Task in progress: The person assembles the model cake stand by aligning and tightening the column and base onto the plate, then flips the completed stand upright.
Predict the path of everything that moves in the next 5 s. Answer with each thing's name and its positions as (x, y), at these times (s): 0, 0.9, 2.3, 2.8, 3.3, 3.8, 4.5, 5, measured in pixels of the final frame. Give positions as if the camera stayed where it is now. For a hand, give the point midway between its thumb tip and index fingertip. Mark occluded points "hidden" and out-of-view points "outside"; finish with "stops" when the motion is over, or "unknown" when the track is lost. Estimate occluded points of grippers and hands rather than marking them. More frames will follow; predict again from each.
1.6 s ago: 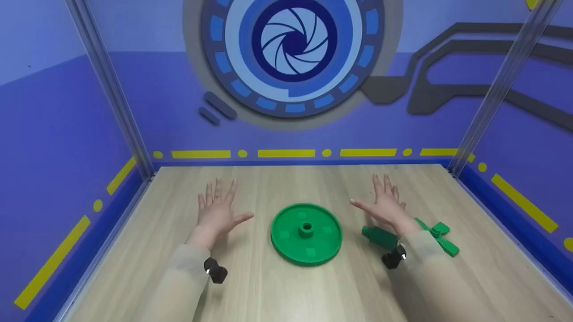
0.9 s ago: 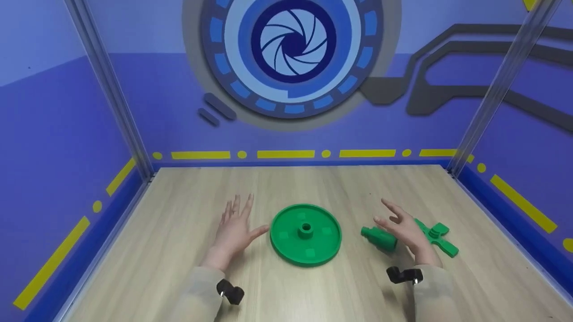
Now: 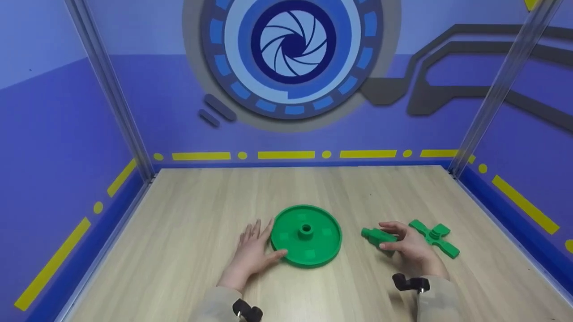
green cylindrical column: (380, 238) (378, 236) (354, 219) (332, 213) (314, 213) (309, 216) stops
right hand: (381, 237) (383, 238) (360, 216) (337, 209) (320, 209) (314, 212) (312, 216) (313, 217)

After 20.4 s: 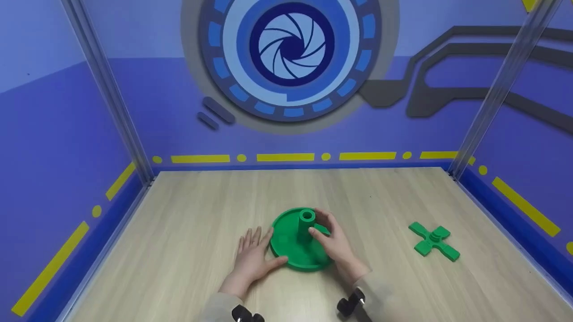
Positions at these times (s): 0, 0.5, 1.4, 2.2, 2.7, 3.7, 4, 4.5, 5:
green cross-shaped base: (434, 239) (434, 239) (434, 239) (434, 239) (434, 240) (412, 228) (403, 226) (393, 222) (373, 221)
right hand: (315, 221) (355, 223) (439, 227) (449, 250) (449, 250) (427, 235) (421, 233) (414, 227) (396, 217)

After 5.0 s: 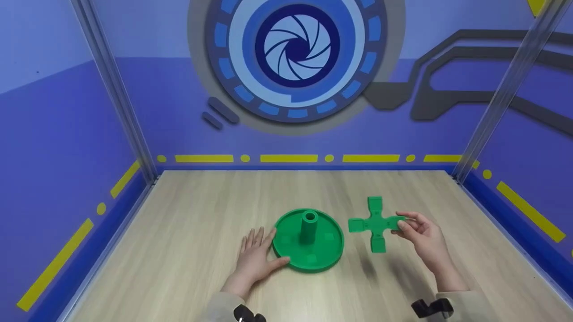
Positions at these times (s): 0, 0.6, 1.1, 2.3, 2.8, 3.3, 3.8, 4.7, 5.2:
green cross-shaped base: (376, 224) (339, 209) (317, 205) (310, 212) stops
right hand: (399, 220) (362, 208) (340, 204) (333, 211) (332, 213) (330, 218) (326, 223) (331, 224) (334, 211)

